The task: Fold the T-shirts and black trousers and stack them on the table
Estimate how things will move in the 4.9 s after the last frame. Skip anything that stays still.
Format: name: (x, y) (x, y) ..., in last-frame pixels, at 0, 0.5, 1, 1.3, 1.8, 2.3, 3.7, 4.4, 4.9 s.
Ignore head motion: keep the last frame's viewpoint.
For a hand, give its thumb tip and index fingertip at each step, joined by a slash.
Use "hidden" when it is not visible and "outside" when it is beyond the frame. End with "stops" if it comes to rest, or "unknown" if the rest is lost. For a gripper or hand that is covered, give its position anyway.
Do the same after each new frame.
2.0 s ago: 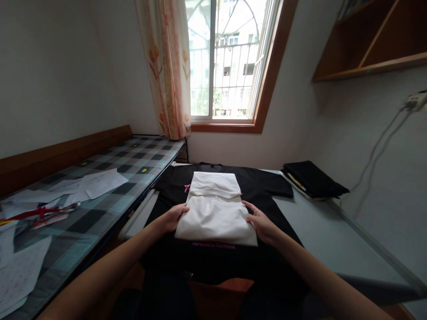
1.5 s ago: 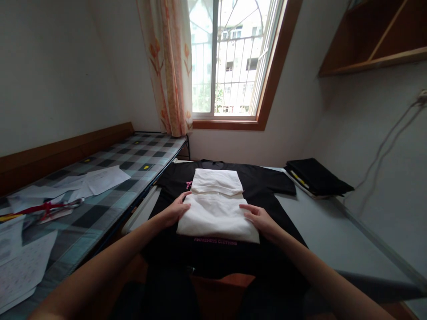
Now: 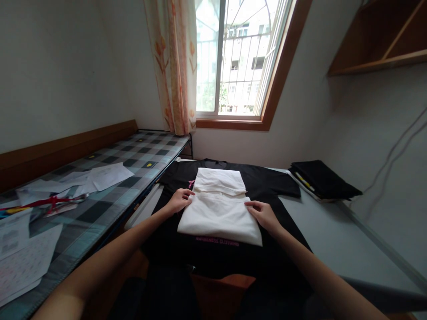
left hand: (193, 202)/(196, 196) (211, 213)/(216, 205) (211, 214)/(216, 205) (200, 189)/(206, 187) (200, 191)/(199, 191) (201, 199)/(204, 197) (187, 224)/(192, 208) (182, 236)/(195, 229) (185, 207)/(186, 209)
right hand: (247, 207)/(244, 205) (231, 211)/(229, 202) (233, 214)/(227, 207) (242, 191)/(236, 187) (239, 194)/(238, 195) (231, 208)/(230, 205) (254, 228)/(251, 208) (258, 244)/(244, 235) (260, 224)/(255, 223)

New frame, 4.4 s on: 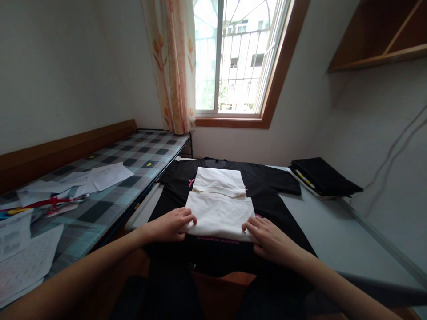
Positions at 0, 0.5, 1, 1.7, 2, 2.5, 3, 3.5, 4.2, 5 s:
white T-shirt: (220, 203) (219, 194) (224, 196) (219, 194) (220, 195) (220, 196) (219, 194) (217, 179) stops
left hand: (183, 235)/(196, 228) (186, 206)/(187, 208) (187, 181)/(186, 184) (196, 179)/(194, 174) (206, 177)/(209, 171) (211, 183)/(209, 180) (207, 183)/(203, 179) (199, 186)/(204, 182) (198, 178)/(193, 185) (196, 177)/(191, 174)
right hand: (259, 242)/(245, 233) (260, 222)/(256, 222) (265, 194)/(260, 192) (244, 182)/(244, 179) (235, 178)/(232, 175) (229, 184)/(230, 181) (235, 182)/(236, 180) (240, 189)/(234, 186) (237, 181)/(239, 185) (240, 181)/(241, 184)

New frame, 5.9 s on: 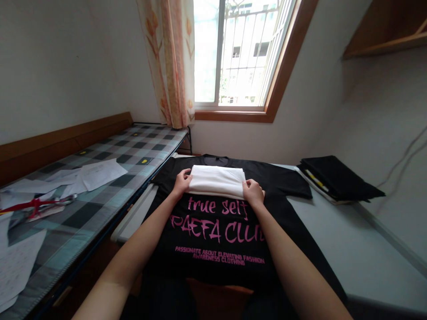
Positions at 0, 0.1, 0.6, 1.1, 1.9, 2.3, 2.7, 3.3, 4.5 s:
left hand: (193, 175)/(192, 171) (193, 175)/(192, 170) (195, 173)/(196, 173) (194, 180)/(194, 179) (221, 182)/(214, 170) (220, 183)/(214, 171) (217, 179)/(211, 171) (203, 179)/(199, 171) (228, 192)/(229, 193)
right hand: (244, 182)/(243, 184) (244, 182)/(243, 184) (246, 179)/(246, 180) (245, 185)/(245, 188) (245, 187)/(246, 189) (230, 171)/(227, 169) (223, 177)/(229, 171) (234, 181)/(238, 176) (246, 179)/(249, 187)

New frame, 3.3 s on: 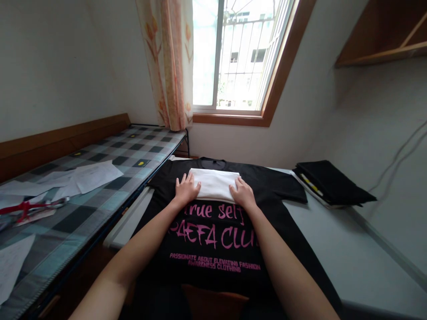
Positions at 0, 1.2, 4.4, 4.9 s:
white T-shirt: (213, 185) (213, 185) (331, 174) (333, 170)
left hand: (200, 183)/(196, 175) (225, 196)/(226, 196) (221, 186)/(220, 195) (223, 188)/(221, 197)
right hand: (231, 185)/(235, 179) (242, 183)/(245, 190) (348, 185)/(384, 179) unknown

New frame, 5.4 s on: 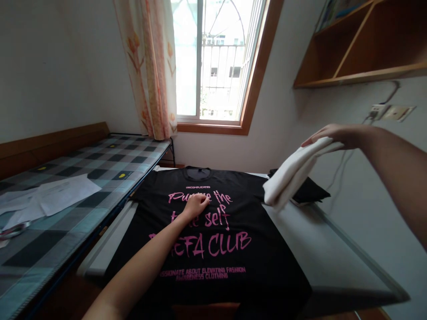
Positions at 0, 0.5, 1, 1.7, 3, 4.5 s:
white T-shirt: (297, 169) (312, 138) (299, 181) stops
left hand: (209, 198)/(208, 206) (209, 199)/(207, 206) (210, 200)/(208, 206) (210, 201)/(208, 207) (183, 188)/(177, 180) (181, 187)/(178, 181)
right hand: (306, 144)/(301, 146) (334, 150)/(338, 137) (311, 198)/(314, 190) (290, 185)/(294, 184) (223, 189)/(228, 182) (224, 191)/(226, 186)

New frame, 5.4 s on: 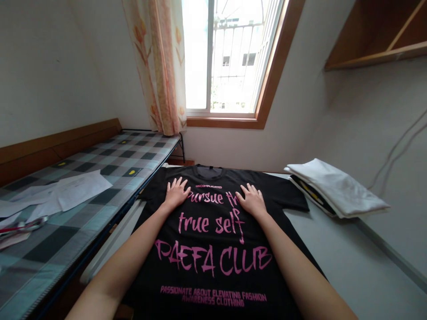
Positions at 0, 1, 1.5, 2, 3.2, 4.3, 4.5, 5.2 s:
right hand: (236, 193)/(241, 186) (246, 187)/(248, 183) (246, 187)/(248, 183) unknown

